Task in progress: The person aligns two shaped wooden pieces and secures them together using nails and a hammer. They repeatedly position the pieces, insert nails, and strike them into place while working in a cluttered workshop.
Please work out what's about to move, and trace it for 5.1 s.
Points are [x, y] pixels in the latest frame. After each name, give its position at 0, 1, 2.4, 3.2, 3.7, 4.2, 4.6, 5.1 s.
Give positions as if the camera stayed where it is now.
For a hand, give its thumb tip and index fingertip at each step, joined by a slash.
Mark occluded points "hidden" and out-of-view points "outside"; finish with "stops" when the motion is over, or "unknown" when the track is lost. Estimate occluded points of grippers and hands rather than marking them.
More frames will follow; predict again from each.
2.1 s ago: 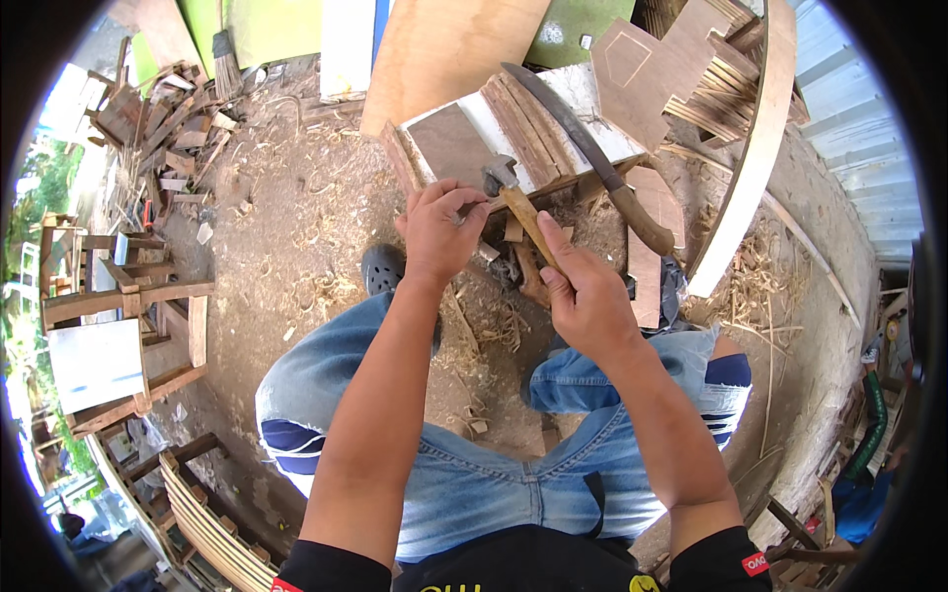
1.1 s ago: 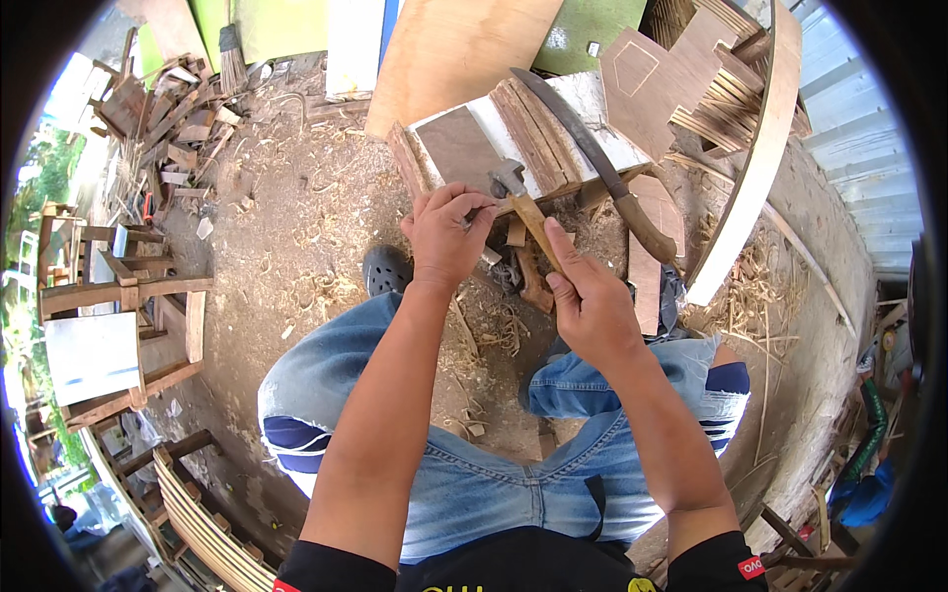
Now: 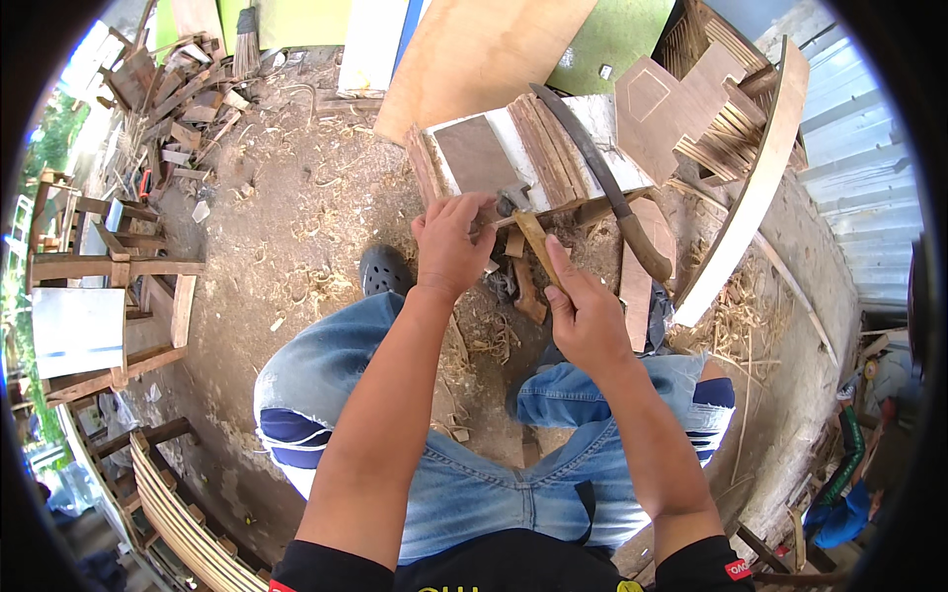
claw hammer with wooden handle: [536, 240] [535, 241] hidden [619, 300] stops
small four-sided plywood piece: [476, 157] [475, 159] [469, 156] [494, 109] [521, 142] [428, 90] [379, 47] [351, 71]
large notched plywood cutout: [675, 105] [675, 105] [675, 105] [675, 105] [675, 105] [672, 121] [675, 59] [535, 73]
left hand: [487, 229]/[490, 203] [486, 232]/[487, 205] [464, 199]/[449, 197] [495, 190]/[487, 180] [503, 173]/[493, 166] [415, 113]/[428, 114] [348, 73]/[375, 69] [331, 100]/[350, 106]
right hand: [554, 292]/[551, 236] [555, 292]/[554, 237] [616, 300]/[629, 284] [590, 135]/[572, 140] [560, 169]/[547, 163] [691, 137]/[695, 135] [697, 98]/[699, 77] [548, 137]/[539, 109]

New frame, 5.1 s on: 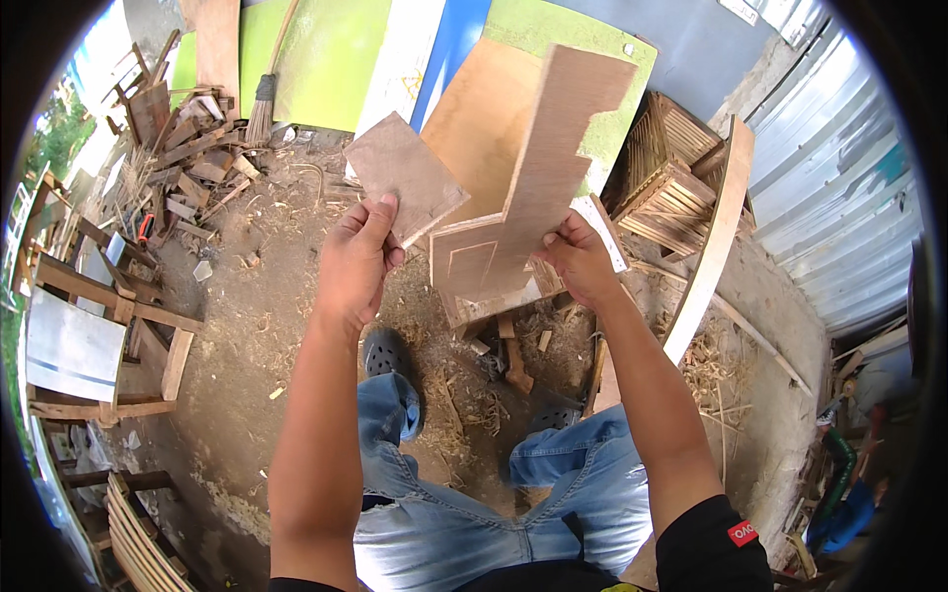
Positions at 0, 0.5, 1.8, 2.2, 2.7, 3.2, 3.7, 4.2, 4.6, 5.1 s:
small four-sided plywood piece: [406, 176] [450, 175] [460, 179] stops
left hand: [390, 199]/[399, 205] [435, 193]/[438, 195] [445, 186]/[445, 198] [447, 186]/[448, 197] [442, 182]/[449, 196] [442, 186]/[447, 196] [440, 184]/[447, 195] [444, 186]/[447, 197] [446, 186]/[447, 196] [457, 191]/[445, 203]

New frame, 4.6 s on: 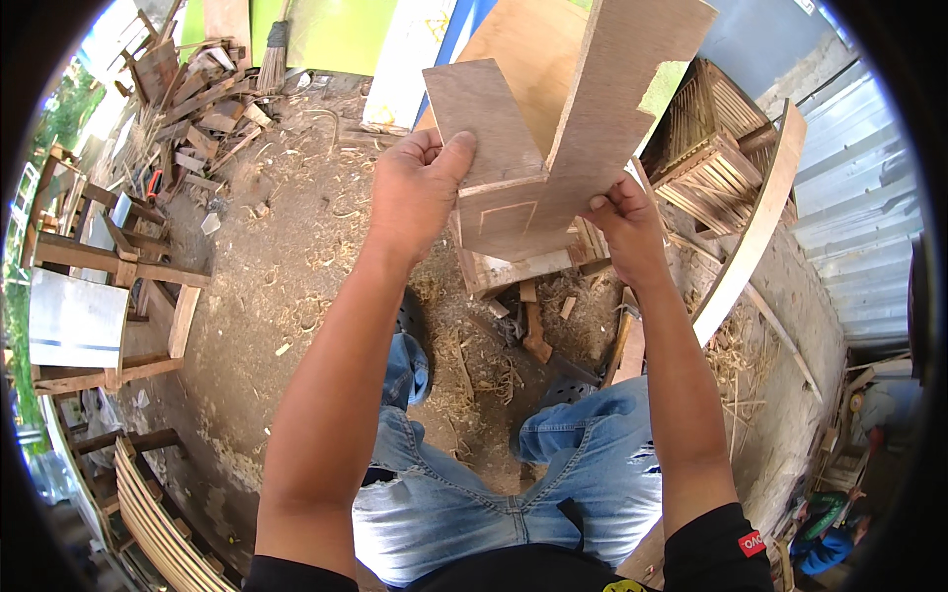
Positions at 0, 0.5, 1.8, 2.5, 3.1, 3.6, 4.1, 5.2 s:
small four-sided plywood piece: [483, 123] [484, 124] [465, 130] [483, 138] [482, 142] [480, 140] [476, 136] [424, 161]
large notched plywood cutout: [582, 145] [585, 145] [576, 141] [608, 153] [612, 156] [613, 155] [597, 149] [482, 123]
left hand: [469, 133]/[470, 146] [482, 139]/[468, 154] [463, 154]/[455, 162] [481, 169]/[469, 178] [480, 169]/[471, 176] [479, 166]/[472, 174] [475, 161]/[466, 168] [414, 154]/[412, 153]
right hand: [590, 200]/[586, 175] [594, 202]/[585, 172] [552, 193]/[611, 118] [566, 211]/[638, 104] [561, 209]/[641, 109] [562, 207]/[650, 109] [553, 199]/[638, 97] [619, 364]/[618, 361]

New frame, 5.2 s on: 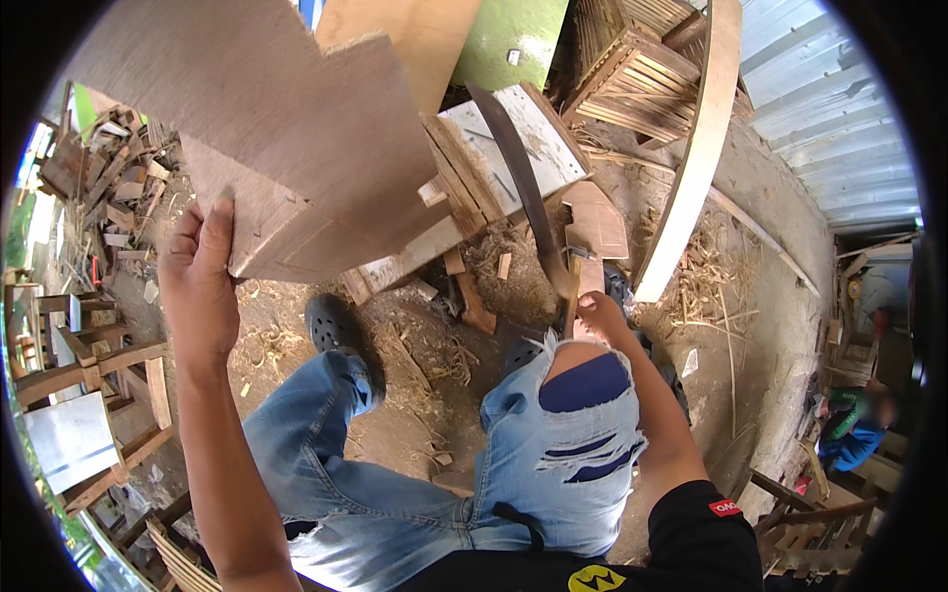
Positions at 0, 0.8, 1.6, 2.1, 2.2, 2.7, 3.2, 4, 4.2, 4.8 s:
claw hammer with wooden handle: [573, 293] [573, 293] [573, 293] [573, 293] [573, 293] [601, 290] [758, 234] [309, 301] [306, 301] [299, 260]
small four-sided plywood piece: [240, 200] [243, 222] [246, 174] [246, 194] [248, 194] [255, 162] [259, 155] [267, 154] [267, 154] [266, 145]
large notched plywood cutout: [289, 126] [257, 115] [297, 99] [278, 107] [279, 114] [343, 92] [371, 92] [390, 67] [390, 60] [388, 47]
machete with wooden handle: [530, 200] [534, 271] [562, 160] [538, 152] stops
left hand: [218, 204]/[233, 193] [217, 206]/[232, 193] [229, 187]/[242, 184] [227, 200]/[241, 192] [227, 199]/[240, 188] [241, 190]/[253, 189] [260, 182]/[269, 190] [270, 175]/[280, 183] [269, 175]/[278, 181] [266, 166]/[276, 175]
right hand: [580, 312]/[580, 308] [529, 311]/[535, 291] [573, 194]/[577, 183] [674, 240]/[681, 233] [600, 286]/[608, 285] [594, 323]/[602, 320] [723, 262]/[721, 253] [475, 412]/[377, 302] [455, 407]/[353, 288] [444, 385]/[342, 267]

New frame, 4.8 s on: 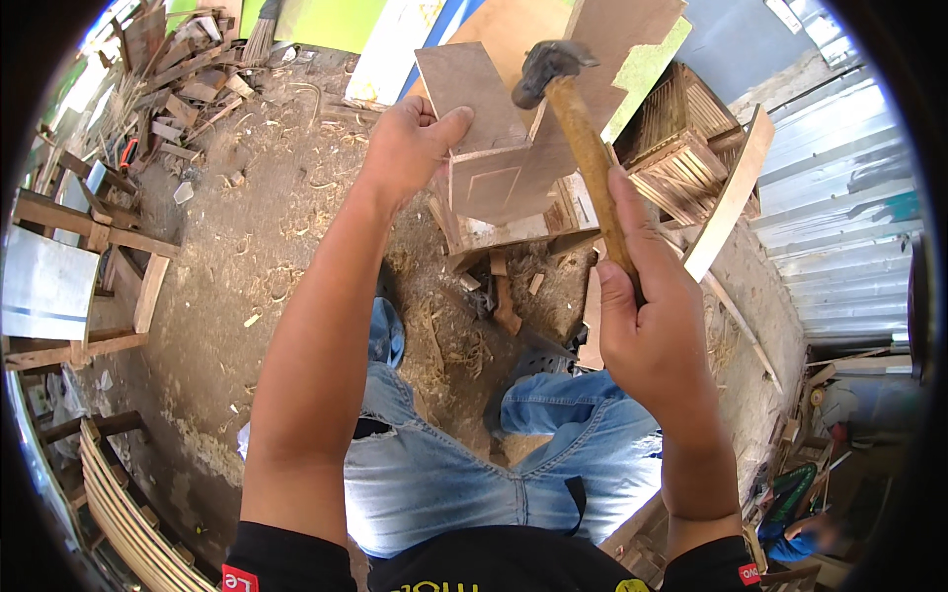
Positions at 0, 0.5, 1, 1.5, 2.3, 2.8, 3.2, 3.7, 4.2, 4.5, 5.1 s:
claw hammer with wooden handle: [595, 163] [577, 178] [553, 173] [541, 185] [539, 177] [542, 189] [617, 177] [590, 174] [595, 168] [609, 163] [592, 164]
large notched plywood cutout: [588, 89] [582, 97] [578, 107] [575, 104] [587, 107] [580, 112] [565, 140] [597, 115] [605, 108] [570, 131] [600, 106]
right hand: [609, 271]/[613, 177] [605, 274]/[603, 185] [600, 277]/[589, 189] [592, 282]/[579, 194] [604, 279]/[591, 193] [604, 286]/[591, 207] [641, 285]/[644, 203] [623, 283]/[620, 198] [620, 285]/[626, 198] [623, 281]/[629, 192] [613, 282]/[616, 196]

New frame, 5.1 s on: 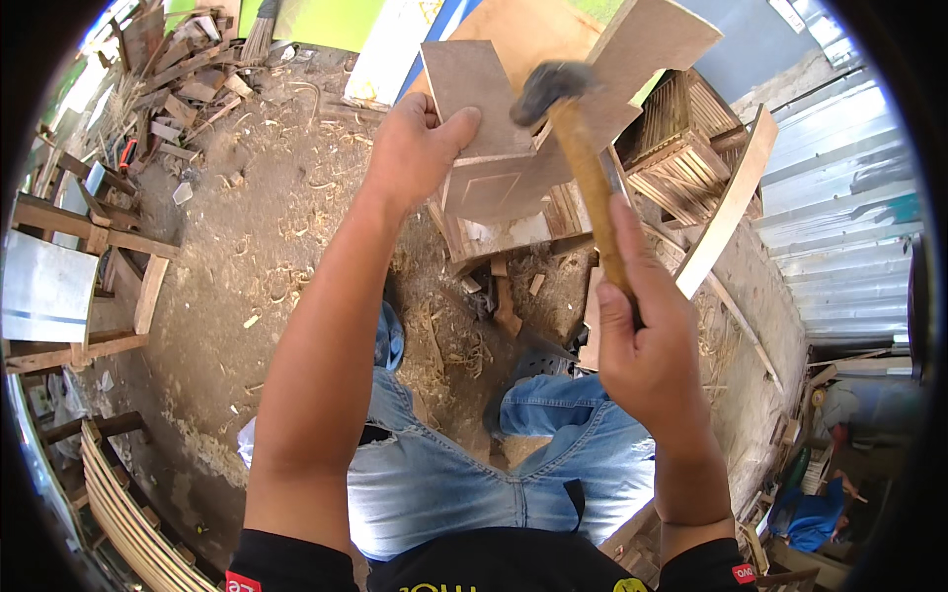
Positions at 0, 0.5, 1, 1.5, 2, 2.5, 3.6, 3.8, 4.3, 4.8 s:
claw hammer with wooden handle: [592, 178] [577, 195] [582, 189] [572, 199] [541, 209] [570, 205] [607, 218] [628, 218] [623, 238] [578, 222]
small four-sided plywood piece: [474, 98] [473, 99] [475, 99] [474, 100] [474, 96] [463, 99] [460, 93] [476, 101] [444, 107] [448, 104]
large notched plywood cutout: [601, 107] [594, 110] [602, 111] [602, 109] [592, 133] [592, 93] [541, 95] [574, 109] [557, 106] [573, 93]
left hand: [478, 109]/[456, 120] [474, 113]/[455, 118] [476, 112]/[459, 119] [463, 97]/[462, 121] [471, 104]/[460, 133] [454, 98]/[456, 120] [466, 92]/[471, 110] [482, 105]/[485, 114] [426, 112]/[436, 120] [454, 109]/[448, 122]
right hand: [613, 290]/[618, 202] [613, 294]/[617, 203] [609, 294]/[611, 205] [605, 301]/[600, 214] [591, 311]/[579, 223] [603, 314]/[603, 229] [608, 303]/[628, 232] [628, 313]/[649, 242] [631, 343]/[647, 271] [618, 324]/[615, 241]

